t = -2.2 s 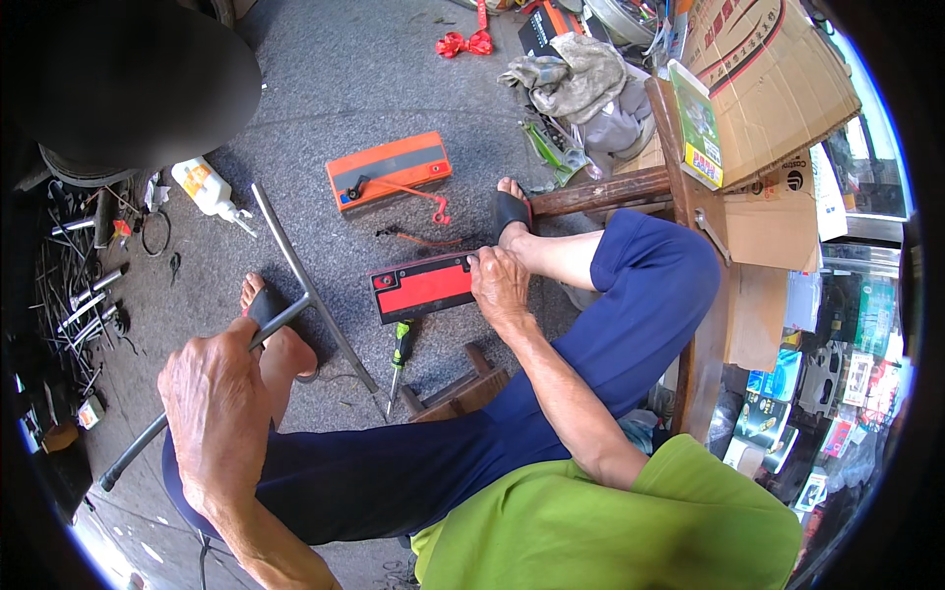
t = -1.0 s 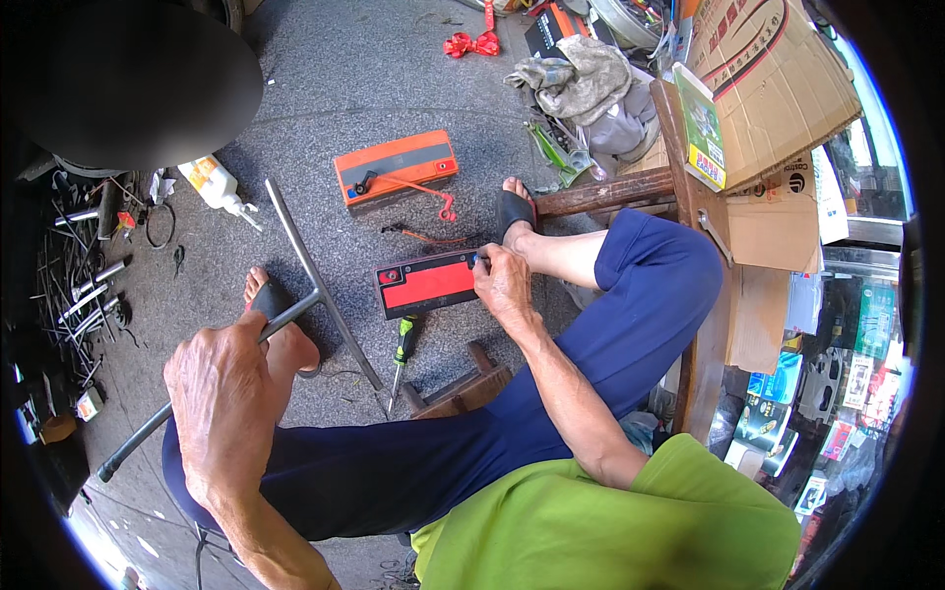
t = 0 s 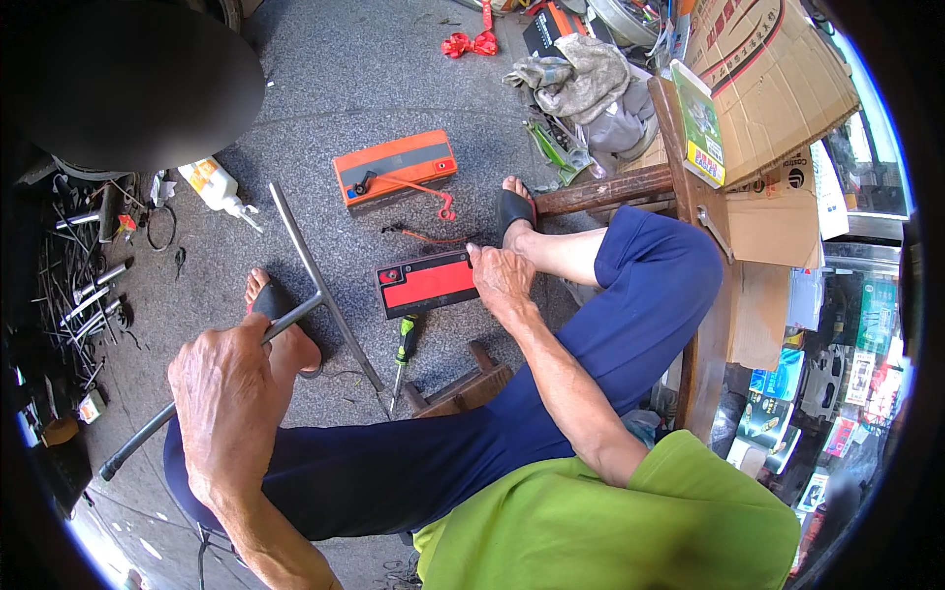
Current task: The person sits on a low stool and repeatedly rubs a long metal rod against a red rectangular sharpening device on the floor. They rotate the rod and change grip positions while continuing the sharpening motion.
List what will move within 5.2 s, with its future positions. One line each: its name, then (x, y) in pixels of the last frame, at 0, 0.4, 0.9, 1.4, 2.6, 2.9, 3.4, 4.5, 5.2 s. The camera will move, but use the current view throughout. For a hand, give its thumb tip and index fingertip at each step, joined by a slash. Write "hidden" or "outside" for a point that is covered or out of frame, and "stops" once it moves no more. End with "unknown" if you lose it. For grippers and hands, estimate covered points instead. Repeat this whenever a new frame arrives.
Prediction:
metal T-handle socket wrench: (255, 344) (255, 343) (266, 332) (597, 276) (571, 280) (531, 259) (514, 249) (516, 249) (508, 242)
red and black battery: (430, 283) (437, 283) (437, 281) (437, 281) (405, 286) (397, 292) stops
left hand: (262, 365)/(266, 341) (264, 365)/(264, 344) (286, 345)/(285, 336) (576, 292)/(584, 266) (410, 309)/(387, 257) (494, 277)/(469, 229) (503, 267)/(494, 228) (500, 261)/(496, 230) (498, 251)/(496, 223)
right hand: (472, 250)/(484, 262) (415, 269)/(421, 272) (441, 249)/(440, 253) (644, 289)/(630, 284) (605, 280)/(603, 278) (572, 267)/(574, 256) (553, 253)/(554, 237) (565, 285)/(544, 259) (571, 228)/(587, 202)

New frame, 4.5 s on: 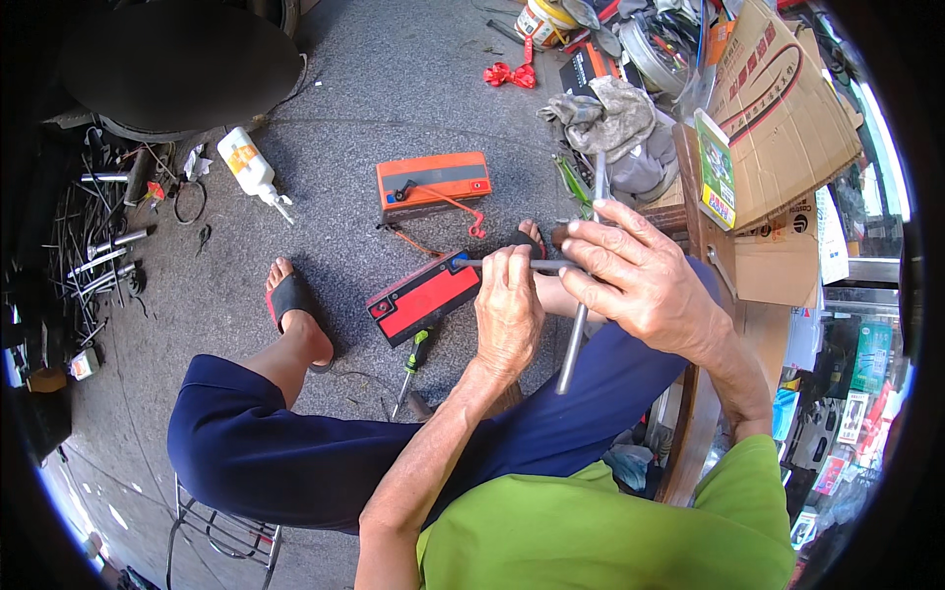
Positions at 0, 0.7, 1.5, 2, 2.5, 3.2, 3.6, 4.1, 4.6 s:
metal T-handle socket wrench: (546, 264) (543, 255) (539, 251) (552, 253) (547, 254) (549, 255) (536, 257) (513, 196) (480, 189)
left hand: (527, 277)/(527, 247) (528, 267)/(530, 239) (527, 263)/(532, 240) (532, 268)/(536, 242) (531, 265)/(532, 242) (538, 269)/(539, 245) (525, 264)/(524, 240) (514, 212)/(499, 175) (478, 201)/(468, 174)
right hand: (590, 298)/(574, 272) (603, 243)/(620, 222) (600, 279)/(576, 234) (596, 244)/(607, 246) (591, 255)/(581, 230) (594, 279)/(588, 235) (562, 286)/(582, 261) (567, 217)/(555, 191) (522, 196)/(507, 175)

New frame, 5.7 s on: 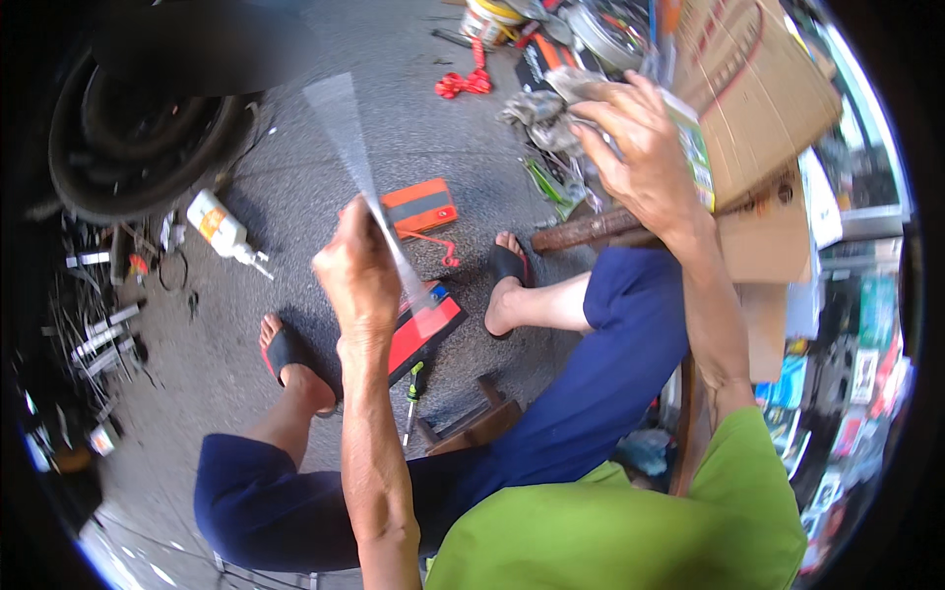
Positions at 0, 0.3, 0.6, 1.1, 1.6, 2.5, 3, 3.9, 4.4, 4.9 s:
metal T-handle socket wrench: (372, 214) (327, 215) (309, 204) (318, 231) (310, 242) (304, 249) (340, 304) (339, 329) (349, 351) (310, 366)
red battery jumper cable: (422, 237) (422, 237) (422, 237) (422, 237) (382, 231) (458, 344) (457, 382) (488, 396) (418, 327) (469, 250)
left hand: (376, 214)/(378, 198) (354, 181)/(341, 208) (340, 191)/(339, 181) (349, 213)/(338, 216) (346, 228)/(343, 208) (338, 234)/(334, 230) (372, 290)/(376, 282) (362, 315)/(371, 314) (375, 328)/(375, 314) (313, 321)/(324, 311)
right hand: (580, 131)/(579, 112) (567, 199)/(574, 184) (579, 219)/(585, 205) (566, 228)/(574, 220) (400, 232)/(398, 226) (409, 319)/(406, 294) (426, 344)/(418, 330) (431, 314)/(428, 297) (414, 325)/(421, 314) (458, 256)/(463, 243)

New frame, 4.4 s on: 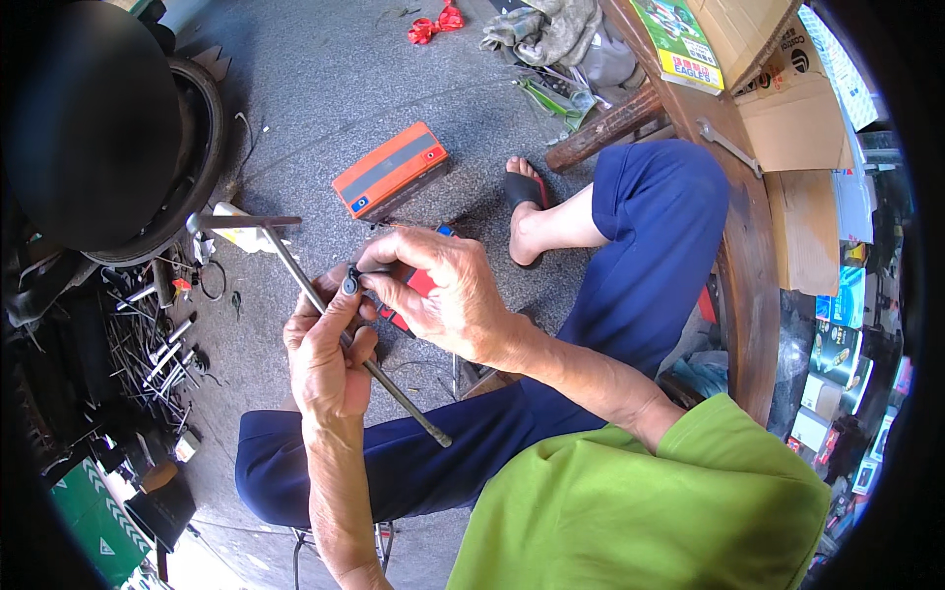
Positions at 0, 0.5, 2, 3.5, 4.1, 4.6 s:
metal T-handle socket wrench: (325, 310) (291, 331) (319, 295) (184, 394) (200, 404) (209, 403)
red battery jumper cable: (376, 274) (467, 183) (524, 280) stops
dark brown battery jumper cable: (408, 223) (408, 223) (460, 211) hidden hidden hidden
left hand: (343, 284)/(345, 270) (285, 291)/(300, 279) (333, 254)/(335, 248) (140, 364)/(150, 349) (138, 367)/(151, 350) (140, 367)/(157, 342)
right hand: (371, 273)/(372, 261) (461, 193)/(466, 179) (482, 204)/(491, 198) (374, 196)/(374, 191) (374, 196)/(379, 185) (462, 283)/(414, 257)

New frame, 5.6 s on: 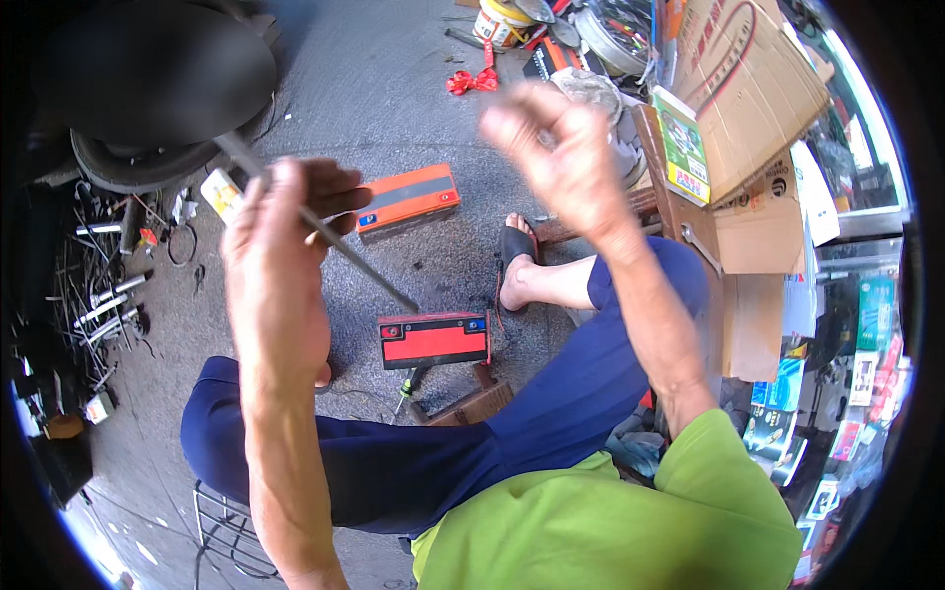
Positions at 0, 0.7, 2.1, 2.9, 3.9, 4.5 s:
metal T-handle socket wrench: (313, 221) (391, 120) (380, 149) (371, 152) (350, 160) (353, 157)
left hand: (286, 168)/(328, 169) (408, 146)/(407, 149) (398, 170)/(393, 177) (376, 153)/(377, 157) (363, 175)/(358, 165) (366, 158)/(370, 158)
right hand: (476, 140)/(484, 128) (410, 122)/(416, 122) (418, 144)/(413, 140) (386, 87)/(425, 88) (374, 171)/(364, 153) (354, 91)/(354, 72)

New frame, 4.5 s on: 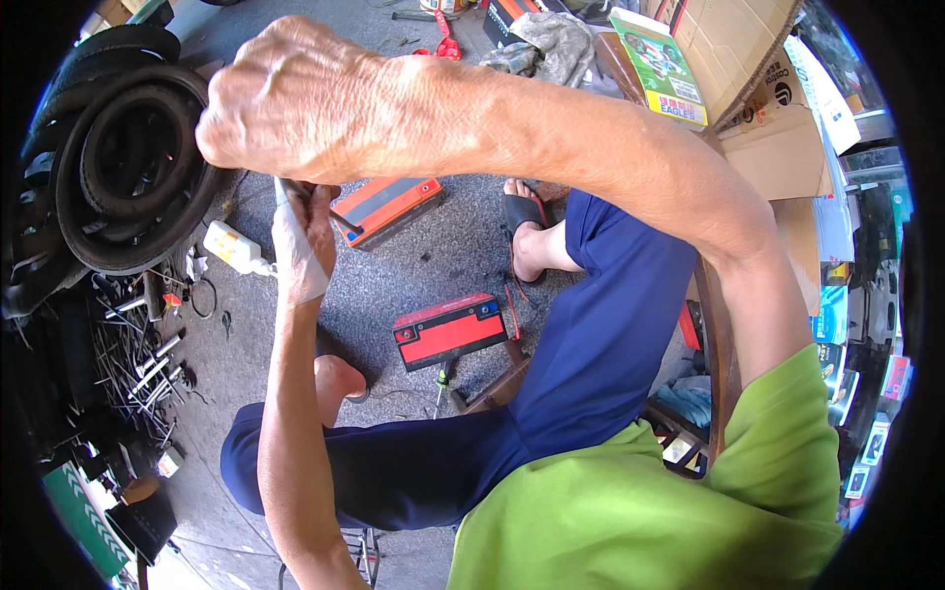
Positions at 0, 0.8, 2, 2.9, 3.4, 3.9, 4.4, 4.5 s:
metal T-handle socket wrench: (303, 192) (315, 195) (221, 173) (187, 286) (168, 278) stops
left hand: (326, 181)/(332, 178) (324, 191)/(325, 191) (184, 162)/(201, 155) (126, 290)/(134, 270) (126, 280)/(143, 259) stops
right hand: (264, 142)/(259, 124) (264, 177)/(262, 158) (459, 170)/(468, 178) (481, 233)/(481, 237) (429, 185)/(434, 181) stops

